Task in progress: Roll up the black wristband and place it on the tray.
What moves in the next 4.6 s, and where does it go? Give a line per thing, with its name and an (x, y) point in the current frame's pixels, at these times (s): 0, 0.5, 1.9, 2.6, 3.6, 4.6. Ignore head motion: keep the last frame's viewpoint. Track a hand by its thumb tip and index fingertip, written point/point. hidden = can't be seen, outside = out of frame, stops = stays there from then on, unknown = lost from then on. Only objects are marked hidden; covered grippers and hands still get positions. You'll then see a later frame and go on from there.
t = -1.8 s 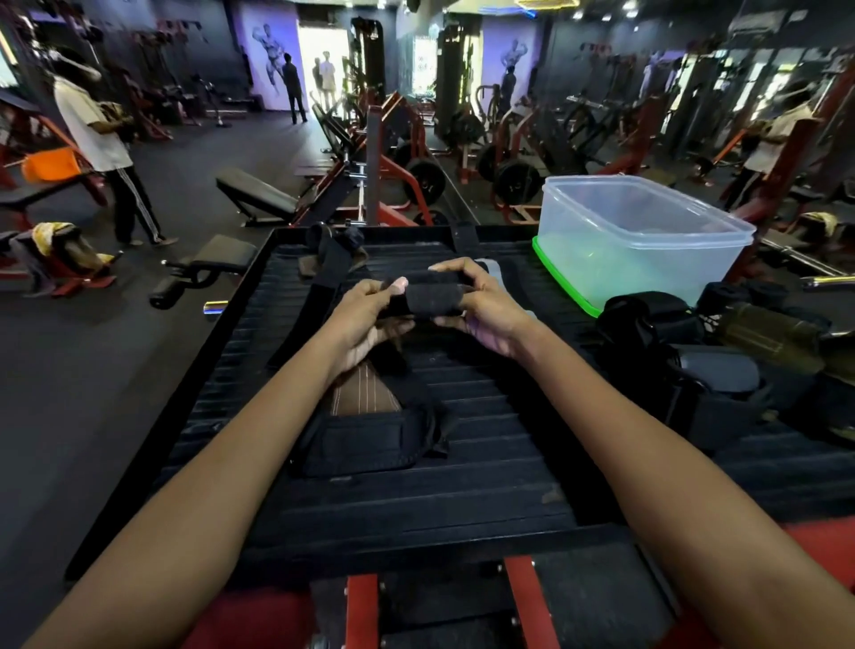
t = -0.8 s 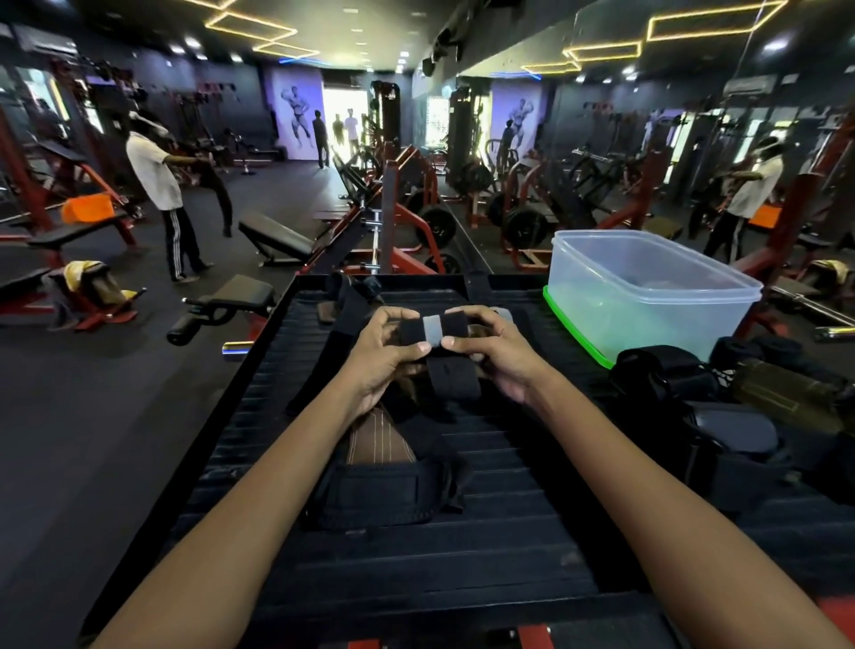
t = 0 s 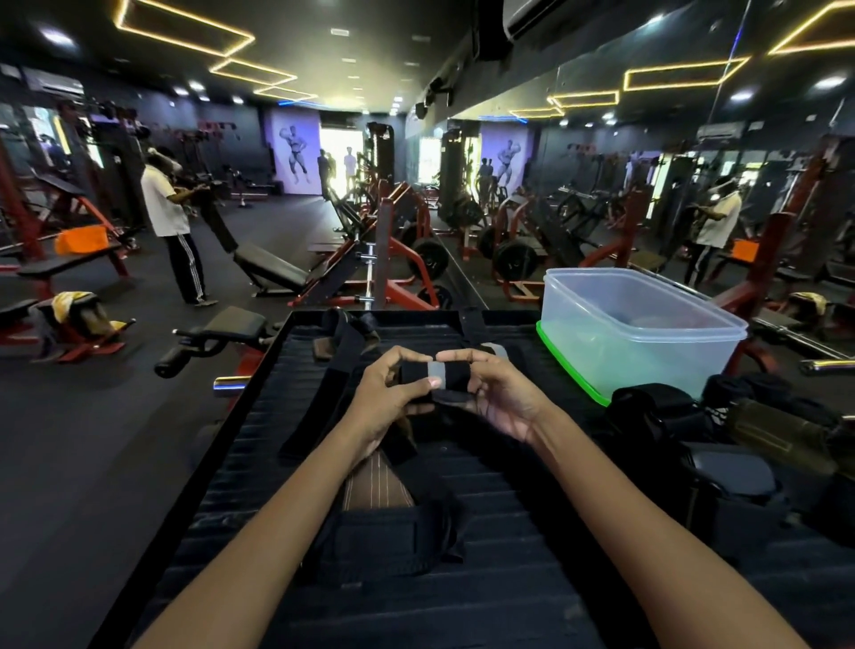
black wristband with grey stripe: (436, 376) (436, 387) (464, 399) (523, 400) outside (800, 511)
left hand: (436, 378)/(431, 367) (447, 388)/(430, 383) (446, 432)/(434, 423) (468, 437)/(473, 414) (583, 439)/(585, 425) (557, 432)/(565, 418)
right hand: (466, 391)/(435, 363) (442, 376)/(438, 366) (452, 429)/(444, 375) (491, 427)/(511, 386) (853, 491)/outside (774, 425)/(774, 390)

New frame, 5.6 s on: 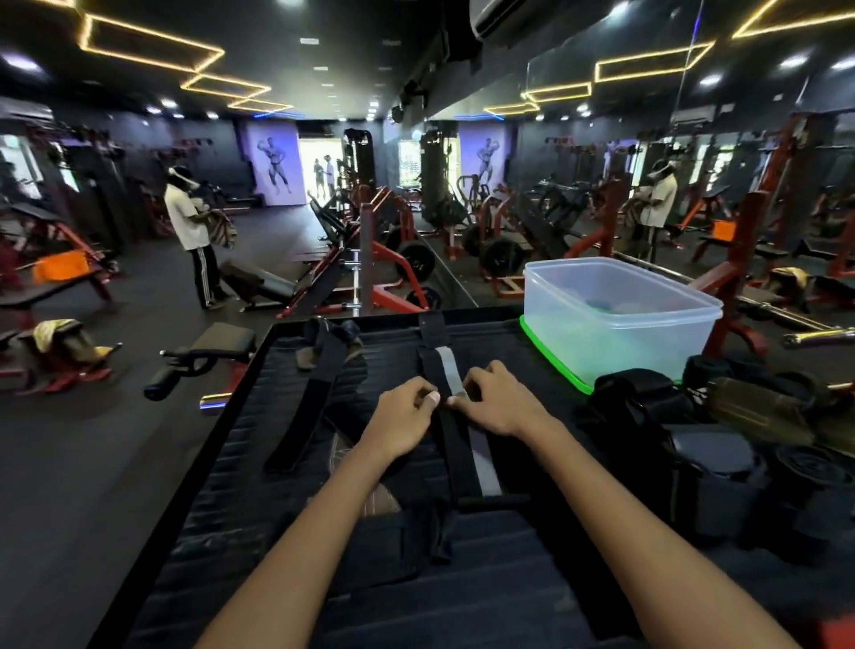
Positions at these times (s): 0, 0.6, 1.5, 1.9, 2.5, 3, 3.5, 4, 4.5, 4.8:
black wristband with grey stripe: (462, 409) (465, 416) (483, 437) (477, 430) (477, 439) (479, 438) (475, 434) (475, 434) (475, 427) (471, 422)
left hand: (436, 394)/(439, 396) (448, 423)/(447, 393) (480, 467)/(468, 459) (472, 454)/(470, 433) (476, 460)/(465, 456) (473, 465)/(467, 456) (462, 460)/(461, 448) (470, 453)/(462, 448) (458, 434)/(455, 442) (471, 436)/(460, 432)
right hand: (445, 396)/(468, 390) (457, 424)/(452, 398) (476, 437)/(501, 444) (476, 445)/(477, 435) (476, 461)/(484, 462) (482, 472)/(494, 456) (477, 451)/(484, 445) (481, 447)/(483, 436) (485, 457)/(483, 436) (481, 436)/(491, 421)

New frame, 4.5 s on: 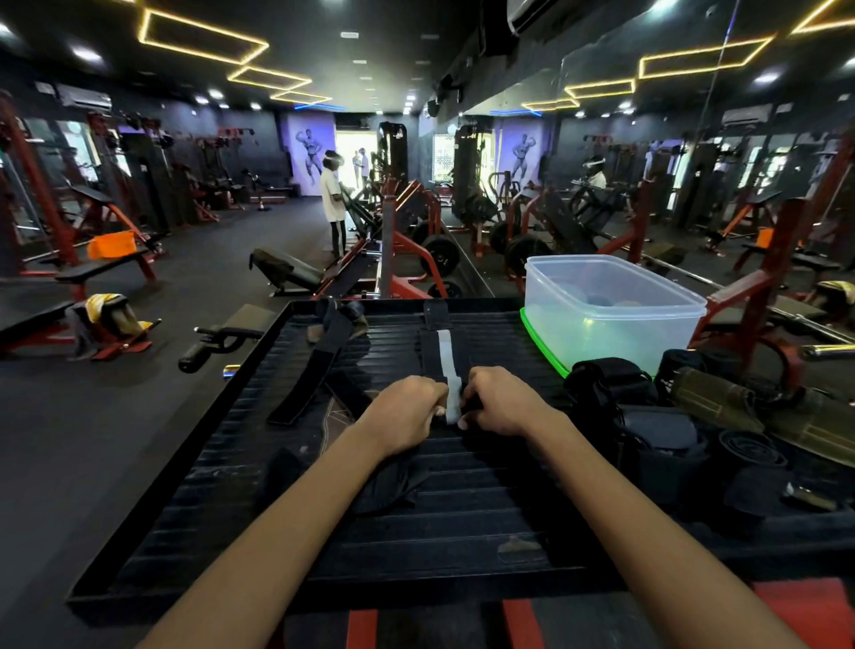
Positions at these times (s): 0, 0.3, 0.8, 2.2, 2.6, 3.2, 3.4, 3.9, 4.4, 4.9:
black wristband with grey stripe: (453, 399) (451, 395) (451, 398) (423, 384) (437, 384) (441, 386) (439, 382) (439, 378) stops
left hand: (437, 404)/(434, 410) (450, 407)/(441, 404) (443, 408)/(442, 398) (415, 366)/(420, 350) (425, 354)/(424, 358) (429, 365)/(426, 360) (429, 371)/(426, 356) (431, 368)/(425, 354) (434, 371)/(428, 355) (431, 366)/(427, 361)
right hand: (460, 427)/(462, 409) (459, 408)/(469, 396) (457, 415)/(462, 397) (436, 347)/(442, 360) (440, 363)/(443, 353) (437, 364)/(442, 353) (440, 356)/(441, 357) stops

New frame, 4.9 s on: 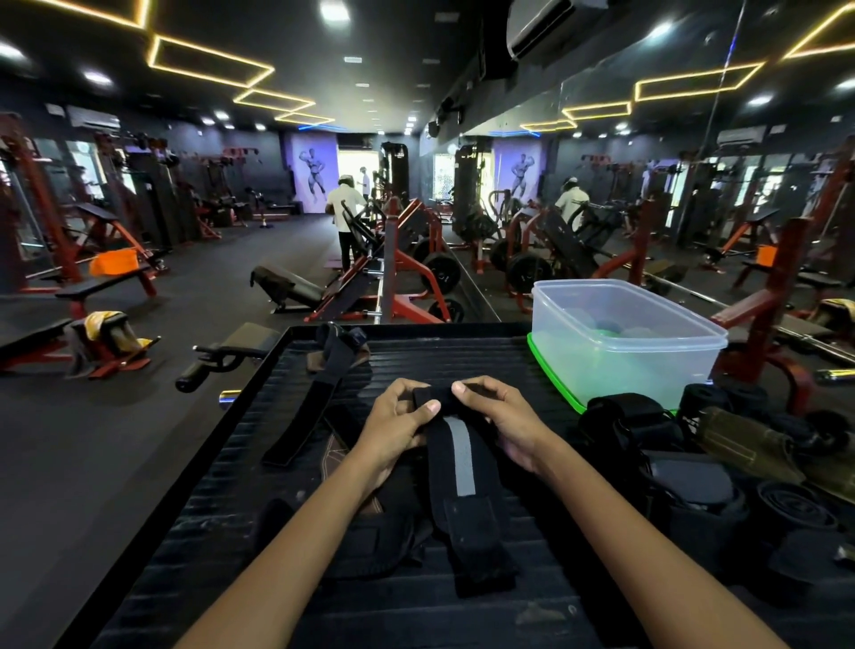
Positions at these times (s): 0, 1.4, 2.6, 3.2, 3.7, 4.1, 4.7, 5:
black wristband with grey stripe: (450, 412) (453, 424) (443, 415) (455, 411) (464, 408) (474, 440) (553, 494) (641, 512)
left hand: (438, 402)/(434, 397) (432, 409)/(431, 414) (430, 425)/(427, 409) (457, 407)/(439, 396) (469, 406)/(453, 390) (457, 429)/(462, 431) (520, 495)/(521, 491) (571, 501)/(576, 488)
right hand: (450, 392)/(450, 393) (458, 429)/(455, 402) (454, 431)/(446, 401) (455, 383)/(467, 386) (463, 380)/(478, 392) (463, 417)/(475, 429) (521, 513)/(552, 486) (627, 543)/(651, 508)

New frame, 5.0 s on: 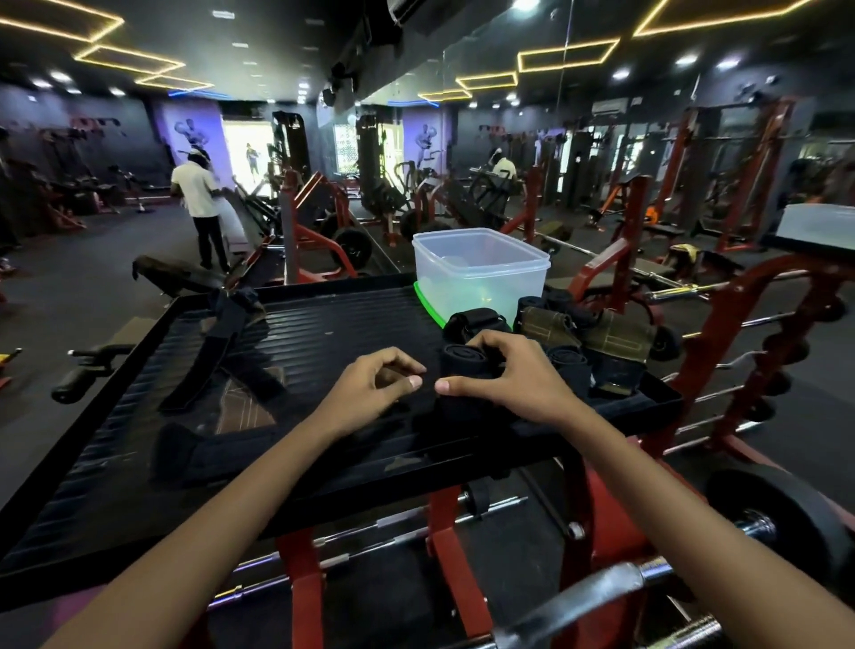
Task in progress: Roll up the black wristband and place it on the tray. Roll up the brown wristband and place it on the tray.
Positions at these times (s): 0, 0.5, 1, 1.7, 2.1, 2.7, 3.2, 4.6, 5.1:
black wristband with grey stripe: (464, 373) (627, 368) (618, 379) (623, 382) (623, 382) hidden hidden hidden hidden
brown wristband with black strap: (244, 412) (244, 412) (244, 412) (244, 412) (244, 412) (252, 411) (259, 395) (302, 334) (289, 337)
left hand: (422, 380)/(425, 370) (460, 364)/(457, 343) (468, 380)/(470, 373) (427, 372)/(432, 361) (299, 356)/(298, 342) (254, 361)/(246, 344) (265, 352)/(261, 342) (293, 348)/(285, 326) (305, 336)/(292, 350)
right hand: (443, 385)/(466, 366) (604, 369)/(623, 354) (596, 397)/(617, 369) (435, 348)/(439, 319) (320, 353)/(321, 336) (297, 361)/(301, 351) (281, 349)/(305, 338) (327, 339)/(326, 327) (300, 351)/(293, 310)

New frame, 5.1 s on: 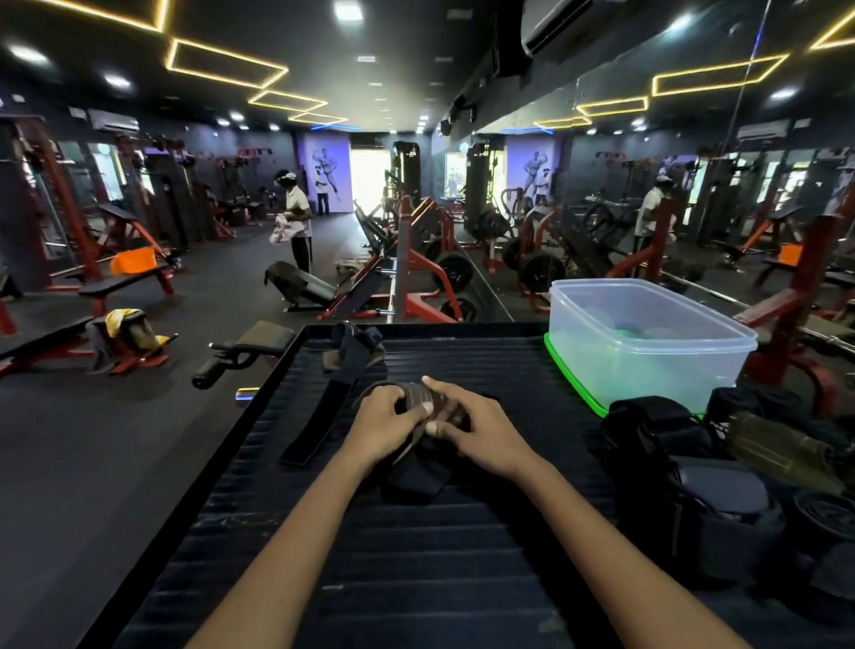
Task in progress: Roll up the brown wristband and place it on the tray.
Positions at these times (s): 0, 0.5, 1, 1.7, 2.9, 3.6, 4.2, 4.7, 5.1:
brown wristband with black strap: (425, 415) (452, 411) (445, 436) (444, 426) (450, 451) (452, 458) (456, 461) stops
left hand: (433, 403)/(416, 414) (449, 404)/(466, 428) (425, 399)/(420, 396) (400, 391)/(401, 380) (431, 404)/(425, 410) (423, 413)/(418, 395) (409, 407)/(414, 391) (419, 401)/(419, 391) (412, 402)/(424, 394)
right hand: (428, 422)/(424, 371) (470, 422)/(467, 380) (464, 422)/(444, 398) (488, 394)/(503, 382) (471, 381)/(483, 374) (461, 416)/(464, 403) (440, 418)/(431, 399) (438, 406)/(431, 393) (436, 407)/(433, 397)

